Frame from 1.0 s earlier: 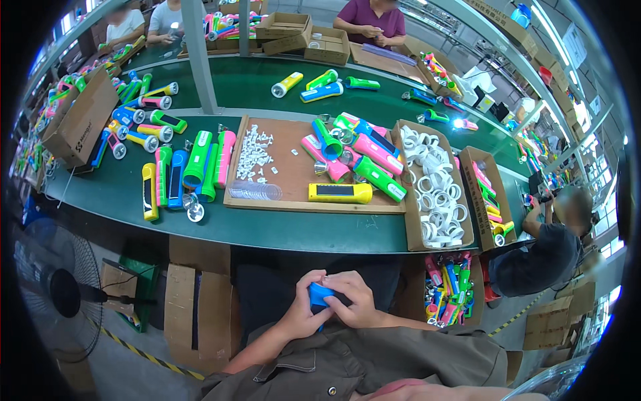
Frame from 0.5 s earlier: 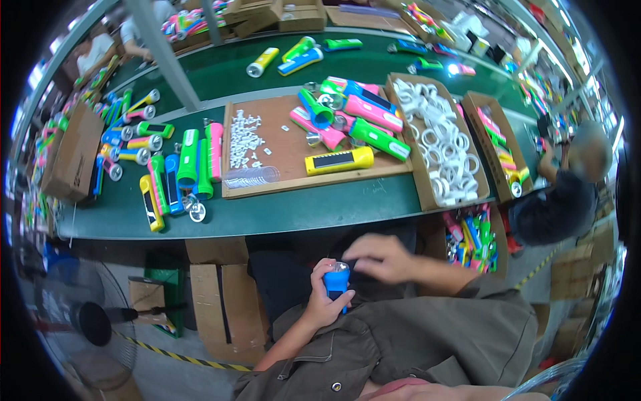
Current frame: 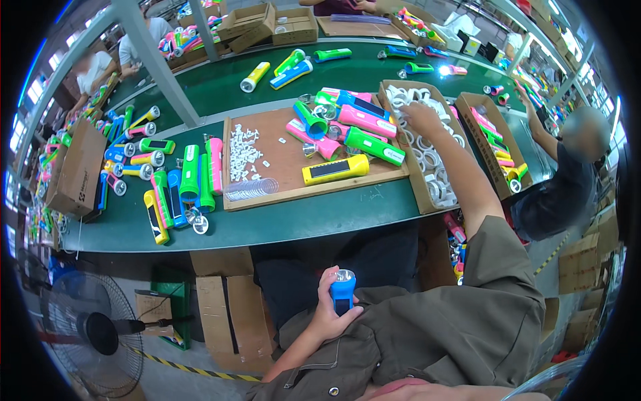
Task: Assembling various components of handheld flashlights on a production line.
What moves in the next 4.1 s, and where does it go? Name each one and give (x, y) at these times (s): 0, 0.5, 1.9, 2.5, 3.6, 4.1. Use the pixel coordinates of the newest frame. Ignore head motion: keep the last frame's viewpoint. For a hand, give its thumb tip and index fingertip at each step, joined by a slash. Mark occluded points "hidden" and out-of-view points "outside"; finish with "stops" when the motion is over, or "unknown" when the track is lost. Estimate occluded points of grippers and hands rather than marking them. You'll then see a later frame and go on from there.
blue and pink flashlight: (343, 296) (327, 268) (332, 231) (330, 185) (325, 189) (324, 193)
white plastic bezel ring: hidden (464, 153) (333, 180) (342, 163) (333, 157) hidden
left hand: (360, 307)/(336, 274) (338, 273)/(316, 247) (360, 227)/(354, 202) (341, 197)/(313, 173) (338, 191)/(321, 170) (343, 224)/(334, 193)
right hand: (407, 115)/(400, 106) (471, 151)/(458, 139) (333, 209)/(318, 169) (335, 118)/(314, 128) (307, 106)/(288, 151) (305, 153)/(305, 156)

